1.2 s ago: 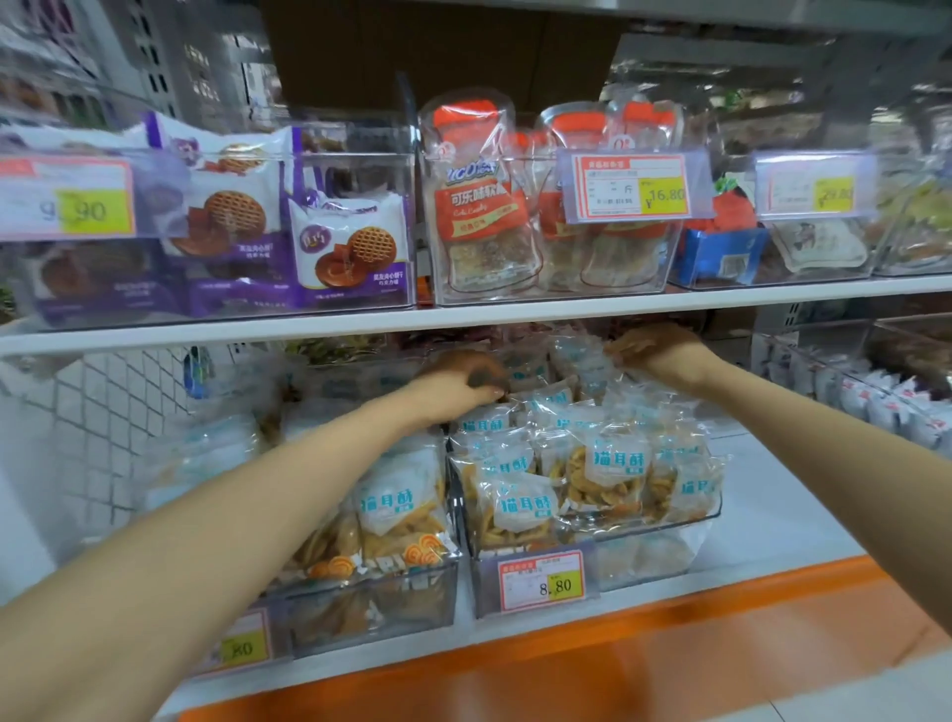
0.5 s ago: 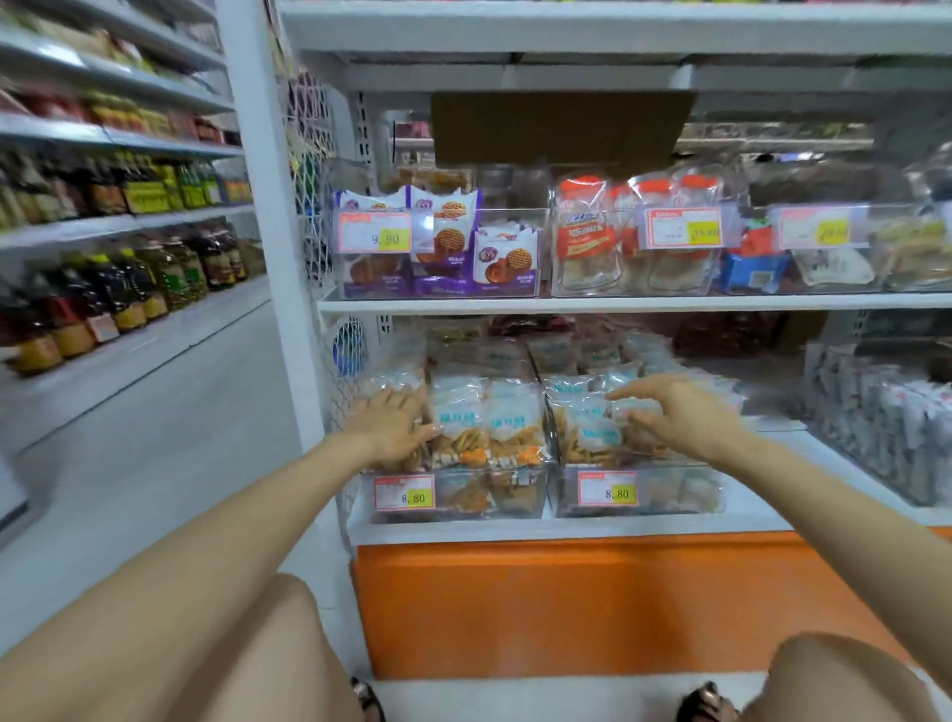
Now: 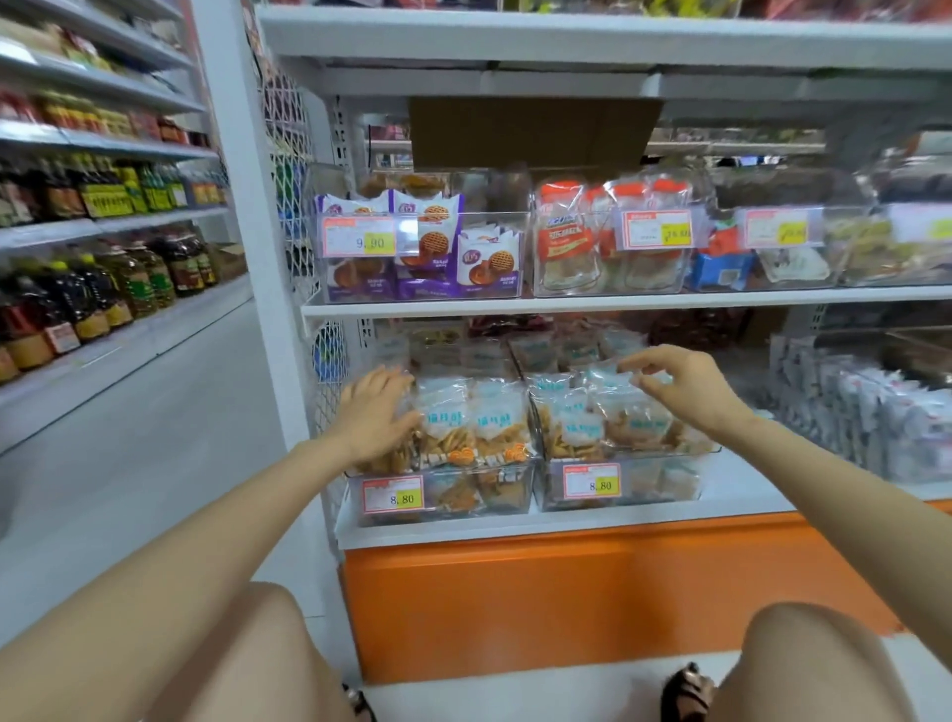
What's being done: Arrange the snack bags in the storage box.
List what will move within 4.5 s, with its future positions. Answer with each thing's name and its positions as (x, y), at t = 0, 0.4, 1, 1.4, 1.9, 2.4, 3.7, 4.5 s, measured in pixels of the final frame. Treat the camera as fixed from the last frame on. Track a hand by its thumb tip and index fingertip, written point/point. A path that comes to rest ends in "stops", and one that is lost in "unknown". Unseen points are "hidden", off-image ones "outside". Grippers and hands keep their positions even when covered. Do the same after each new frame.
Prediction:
clear snack bag with teal lettering: (637, 415) (623, 412) stops
left hand: (422, 407)/(412, 368) (542, 434)/(558, 403) (581, 477)/(588, 413) (576, 483)/(588, 415) (505, 487)/(495, 414) (509, 495)/(501, 413) (521, 496)/(520, 420) (483, 453)/(481, 409)
right hand: (635, 378)/(621, 367) (632, 424)/(623, 385) (612, 440)/(609, 386) (642, 477)/(620, 419) (601, 458)/(593, 425) (596, 462)/(598, 428) (638, 469)/(630, 402) (626, 442)/(610, 403)

